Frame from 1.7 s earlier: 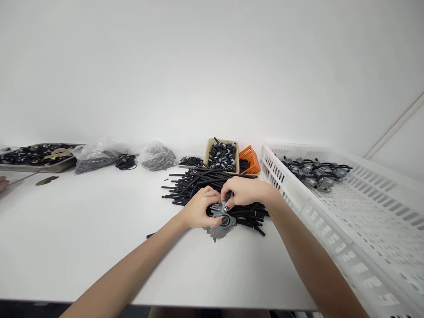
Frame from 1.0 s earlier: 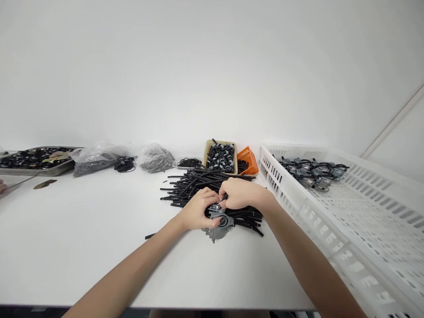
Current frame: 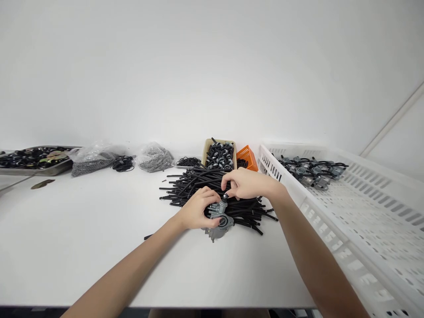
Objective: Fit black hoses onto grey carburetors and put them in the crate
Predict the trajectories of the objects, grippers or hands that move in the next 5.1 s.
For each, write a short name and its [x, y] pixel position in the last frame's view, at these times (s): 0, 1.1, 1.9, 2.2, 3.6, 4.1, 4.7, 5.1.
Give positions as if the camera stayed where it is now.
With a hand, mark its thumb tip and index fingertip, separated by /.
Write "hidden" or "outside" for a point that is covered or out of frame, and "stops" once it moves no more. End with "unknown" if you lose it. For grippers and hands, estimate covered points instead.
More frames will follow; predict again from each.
grey carburetor: [218, 220] [218, 219] [218, 220] [221, 223] hidden [228, 211] [194, 136] [191, 141]
long black hose: hidden hidden hidden hidden [257, 128] [268, 124] [296, 118] [299, 124]
right hand: [231, 194]/[225, 193] [229, 194]/[223, 196] [238, 184]/[225, 181] [232, 178]/[225, 176] [254, 136]/[254, 133] [265, 128]/[264, 126] [288, 117]/[290, 120] [290, 124]/[293, 126]

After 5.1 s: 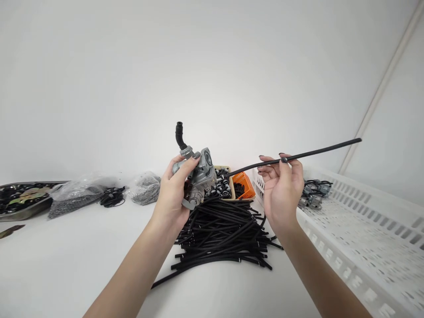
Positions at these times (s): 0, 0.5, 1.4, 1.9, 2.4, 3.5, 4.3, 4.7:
grey carburetor: [198, 178] [199, 179] [202, 181] [206, 183] [206, 184] [208, 193] [200, 177] [202, 179]
long black hose: [288, 158] [277, 186] [275, 193] [255, 151] [262, 139] [197, 165] [206, 182] [208, 181]
left hand: [201, 157]/[191, 158] [204, 160]/[194, 158] [202, 154]/[200, 161] [194, 150]/[207, 162] [180, 148]/[210, 161] [196, 160]/[212, 172] [195, 159]/[191, 156] [199, 162]/[193, 158]
right hand: [281, 158]/[283, 159] [232, 174]/[229, 179] [226, 177]/[219, 183] [229, 178]/[244, 164] [229, 179]/[249, 153] [228, 196]/[212, 169] [222, 185]/[214, 188] [223, 194]/[214, 190]

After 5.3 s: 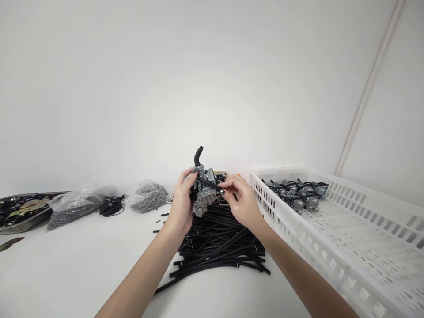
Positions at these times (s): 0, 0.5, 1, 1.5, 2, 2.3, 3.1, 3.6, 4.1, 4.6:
grey carburetor: [204, 189] [207, 189] [208, 190] [206, 189] [209, 191] [210, 191] [207, 216] [219, 232] [220, 230] [212, 195]
long black hose: [208, 183] [212, 184] [211, 187] [208, 186] [212, 190] [212, 188] [213, 232] [222, 254] [223, 254] [212, 191]
left hand: [199, 170]/[199, 168] [207, 178]/[201, 168] [211, 179]/[203, 167] [200, 171]/[209, 167] [204, 173]/[212, 167] [203, 172]/[212, 168] [206, 185]/[220, 177] [215, 199]/[217, 204] [214, 199]/[219, 194] [207, 168]/[197, 154]
right hand: [223, 191]/[219, 189] [220, 189]/[218, 172] [217, 189]/[219, 176] [219, 190]/[227, 181] [228, 192]/[225, 194] [229, 190]/[228, 193] [233, 180]/[228, 176] [222, 197]/[222, 192] [229, 195]/[224, 190] [214, 209]/[221, 165]

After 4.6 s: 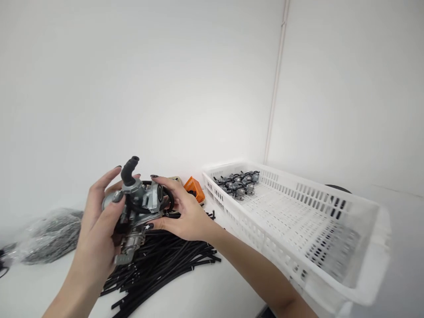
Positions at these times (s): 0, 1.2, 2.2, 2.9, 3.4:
grey carburetor: [140, 215] [265, 166] [255, 182] [251, 182] [252, 181]
left hand: [130, 187]/[121, 170] [217, 239]/[222, 231] unknown
right hand: [142, 230]/[149, 180] [264, 169]/[270, 163] [258, 182]/[259, 180] [251, 179]/[253, 179] [252, 176]/[254, 175]

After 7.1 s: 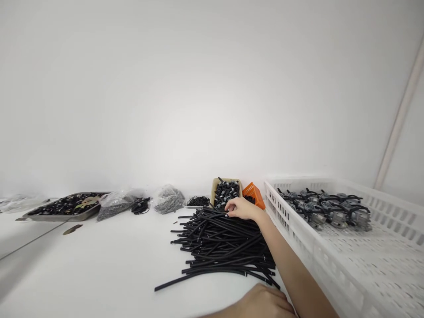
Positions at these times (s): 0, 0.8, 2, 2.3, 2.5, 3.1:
metal cap with black rubber elbow: hidden [234, 203] [241, 228] [241, 228] [243, 224] hidden
left hand: outside outside [249, 266]/[242, 264] [262, 291]/[249, 279] [244, 256]/[238, 254] [229, 240]/[231, 233]
right hand: [228, 215]/[225, 213] [236, 207]/[232, 205] [250, 220]/[251, 217] [249, 220]/[250, 217] [251, 219]/[253, 215] [231, 230]/[223, 228]

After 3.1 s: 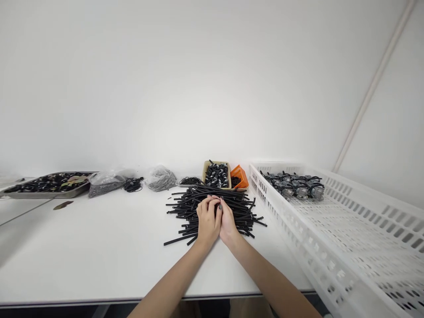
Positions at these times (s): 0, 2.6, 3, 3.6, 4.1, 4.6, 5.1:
left hand: [218, 206]/[220, 202] [231, 230]/[235, 231] [231, 227]/[234, 231] [230, 226]/[237, 223] [206, 205]/[211, 204] [209, 210]/[212, 207] [209, 209]/[212, 206]
right hand: [220, 199]/[214, 199] [233, 214]/[219, 220] [232, 212]/[226, 221] [230, 208]/[220, 211] [235, 199]/[229, 203] [218, 223]/[218, 226] [207, 250]/[209, 246]

